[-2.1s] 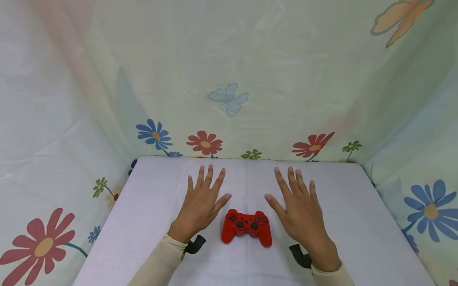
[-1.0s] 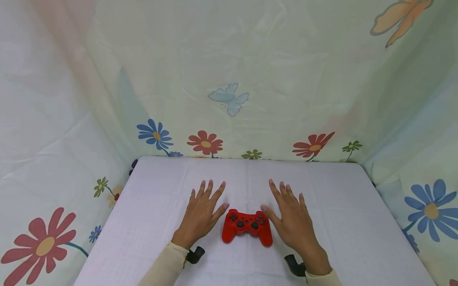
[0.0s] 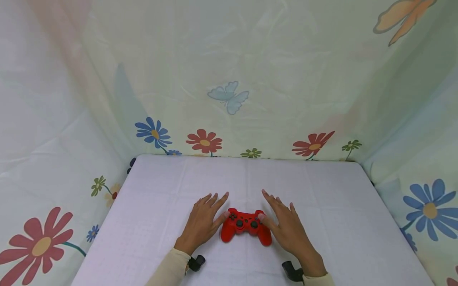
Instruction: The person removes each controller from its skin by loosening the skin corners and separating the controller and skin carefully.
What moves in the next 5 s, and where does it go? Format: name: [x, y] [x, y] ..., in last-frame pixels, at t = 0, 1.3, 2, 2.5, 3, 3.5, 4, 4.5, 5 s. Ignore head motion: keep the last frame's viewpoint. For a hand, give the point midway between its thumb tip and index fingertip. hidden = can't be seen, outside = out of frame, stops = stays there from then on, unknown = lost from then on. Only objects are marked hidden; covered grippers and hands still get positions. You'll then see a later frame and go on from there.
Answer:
left hand: [238, 204] [245, 213] [244, 214] [245, 214] [243, 215] [243, 215] [245, 212] [243, 213] [245, 218]
right hand: [270, 204] [268, 216] [270, 215] [271, 216] [270, 217] [269, 220] [272, 216] [270, 218] [270, 222]

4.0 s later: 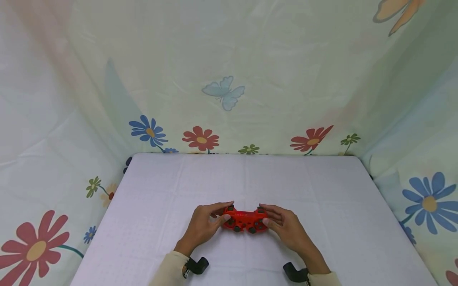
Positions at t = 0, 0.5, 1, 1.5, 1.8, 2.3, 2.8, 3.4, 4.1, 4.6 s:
left hand: [243, 210] [241, 211] [243, 217] [248, 221] [247, 224] [247, 225] [246, 226] [245, 225] [246, 224] [246, 221]
right hand: [270, 214] [269, 215] [268, 220] [267, 222] [262, 223] [262, 224] [264, 224] [266, 224] [267, 223] [271, 225]

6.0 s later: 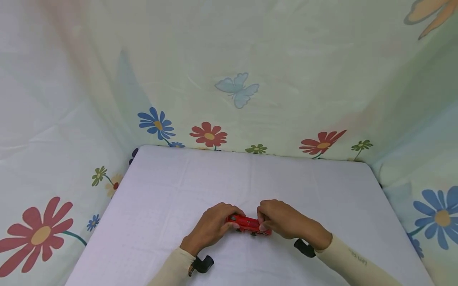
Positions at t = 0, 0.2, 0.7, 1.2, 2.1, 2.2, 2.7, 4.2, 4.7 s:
left hand: [252, 221] [252, 220] [252, 218] [253, 219] [252, 216] [252, 216] [250, 217] [245, 213] [245, 216]
right hand: [272, 227] [275, 228] [281, 233] [271, 220] [264, 228] stops

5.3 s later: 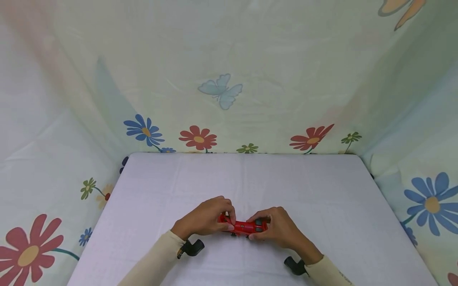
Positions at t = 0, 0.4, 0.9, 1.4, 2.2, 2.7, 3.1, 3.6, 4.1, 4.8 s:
left hand: [244, 227] [243, 229] [242, 228] [239, 225] [237, 223] [233, 222] [239, 220] [242, 226] [240, 226] [233, 221]
right hand: [257, 230] [258, 231] [258, 231] [258, 231] [258, 232] [257, 229] [258, 226] [258, 228] [258, 229] [258, 219]

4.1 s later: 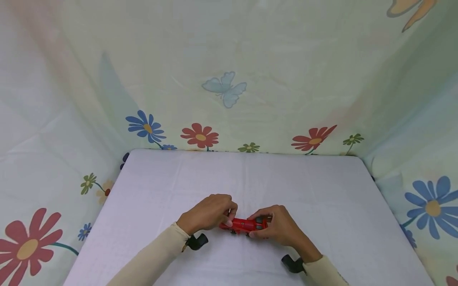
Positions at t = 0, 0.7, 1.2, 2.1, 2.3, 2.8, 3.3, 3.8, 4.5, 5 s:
red game controller in a skin: [244, 225] [243, 219] [244, 214] [244, 213] [243, 211] [243, 208] [244, 205] stops
left hand: [241, 225] [234, 220] [238, 211] [236, 209] [237, 208] [235, 207] stops
right hand: [258, 228] [258, 218] [270, 216] [273, 213] [272, 212] [273, 211] [272, 210] stops

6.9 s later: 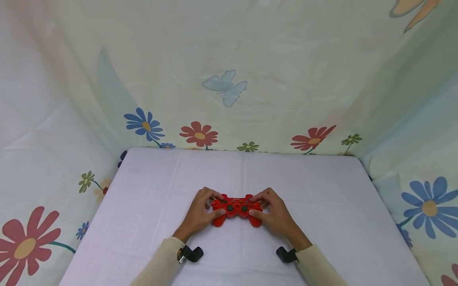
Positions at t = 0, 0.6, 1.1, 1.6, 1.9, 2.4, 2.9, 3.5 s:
left hand: [235, 205] [239, 202] [239, 201] [239, 203] [241, 209] [241, 212] stops
right hand: [260, 207] [255, 204] [253, 204] [253, 209] [252, 209] [253, 215] stops

